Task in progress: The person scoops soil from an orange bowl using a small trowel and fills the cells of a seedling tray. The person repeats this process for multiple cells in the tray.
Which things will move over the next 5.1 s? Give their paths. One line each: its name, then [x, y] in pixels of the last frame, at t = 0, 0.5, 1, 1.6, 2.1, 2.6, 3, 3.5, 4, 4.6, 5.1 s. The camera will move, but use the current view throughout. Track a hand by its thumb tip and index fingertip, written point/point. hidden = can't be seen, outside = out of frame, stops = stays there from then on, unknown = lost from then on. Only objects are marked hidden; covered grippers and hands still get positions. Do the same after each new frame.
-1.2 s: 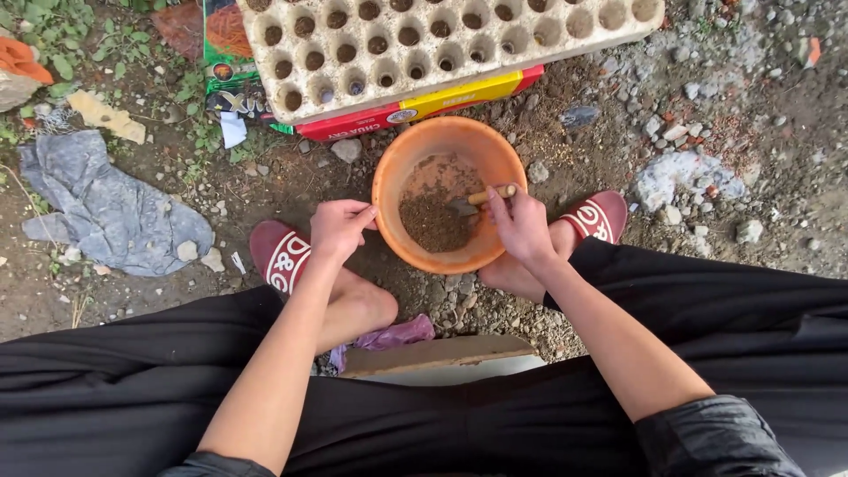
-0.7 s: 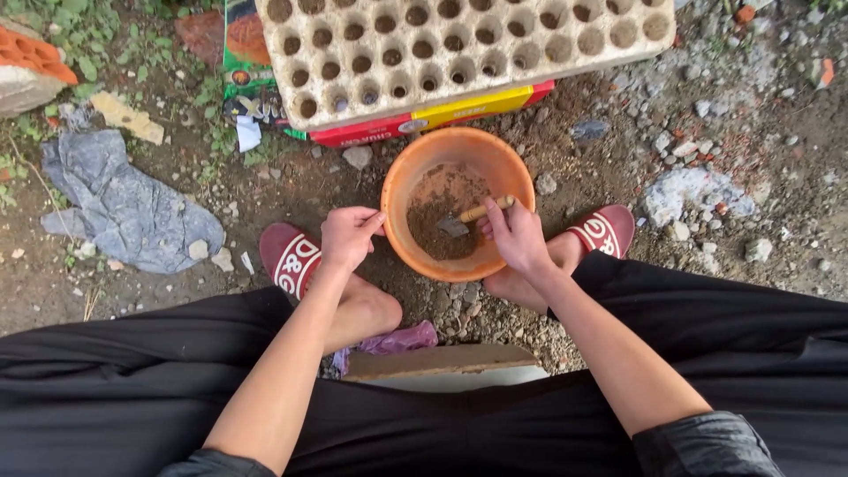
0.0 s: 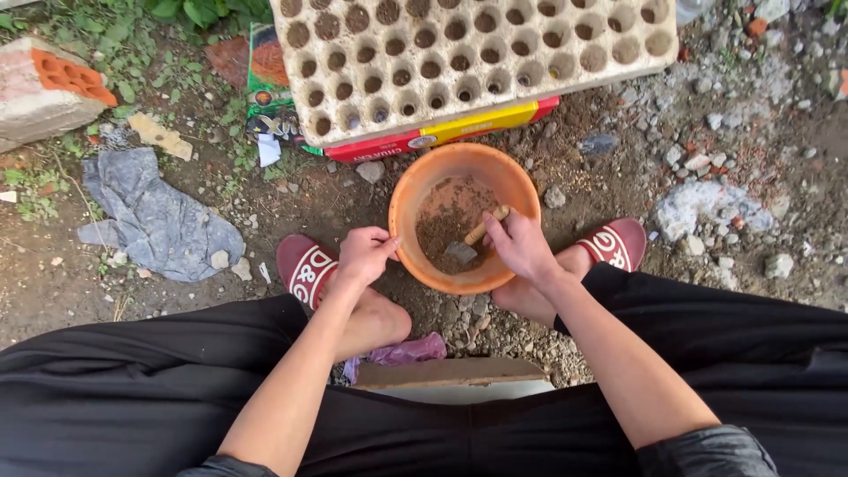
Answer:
small trowel with wooden handle: [476, 235] [475, 238] [473, 231] [482, 206] [477, 208] [490, 203] [488, 203] [494, 156] [480, 199] [497, 197] [485, 221]
left hand: [401, 239]/[398, 240] [406, 245]/[398, 242] [410, 264]/[398, 235] [404, 246]/[368, 200] [409, 235]/[387, 220] [399, 217]/[388, 234] [380, 209]/[380, 231] [393, 222]/[378, 220] [405, 242]/[396, 238] [411, 245]/[405, 237] [415, 243]/[410, 235]
right hand: [482, 217]/[482, 239] [488, 225]/[486, 234] [479, 226]/[473, 225] [467, 209]/[473, 202] [493, 183]/[488, 181] [529, 162]/[512, 191] [510, 167]/[512, 201] [522, 114]/[526, 155] [469, 189]/[492, 198] [519, 190]/[517, 195] [506, 197]/[506, 213]

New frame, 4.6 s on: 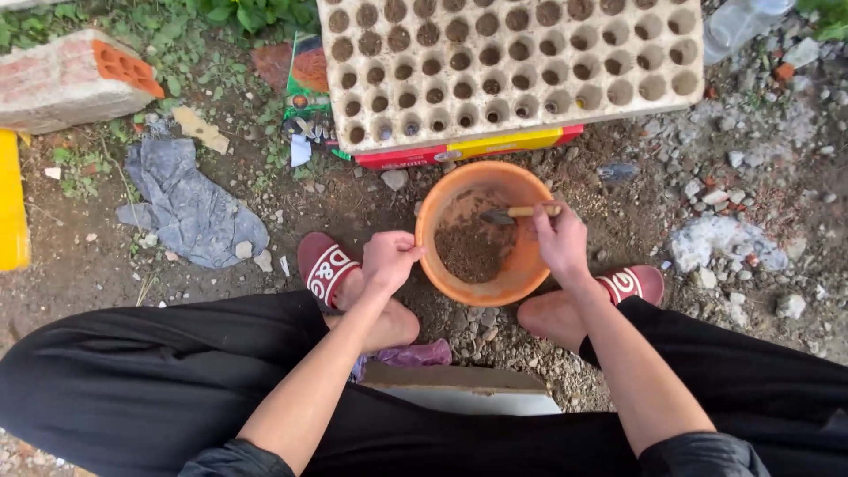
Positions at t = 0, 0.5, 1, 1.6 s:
small trowel with wooden handle: [517, 212] [503, 234] [511, 226] [508, 248]
right hand: [538, 207]/[536, 211] [526, 212]/[524, 228] [534, 212]/[528, 223] [533, 226]/[522, 243]

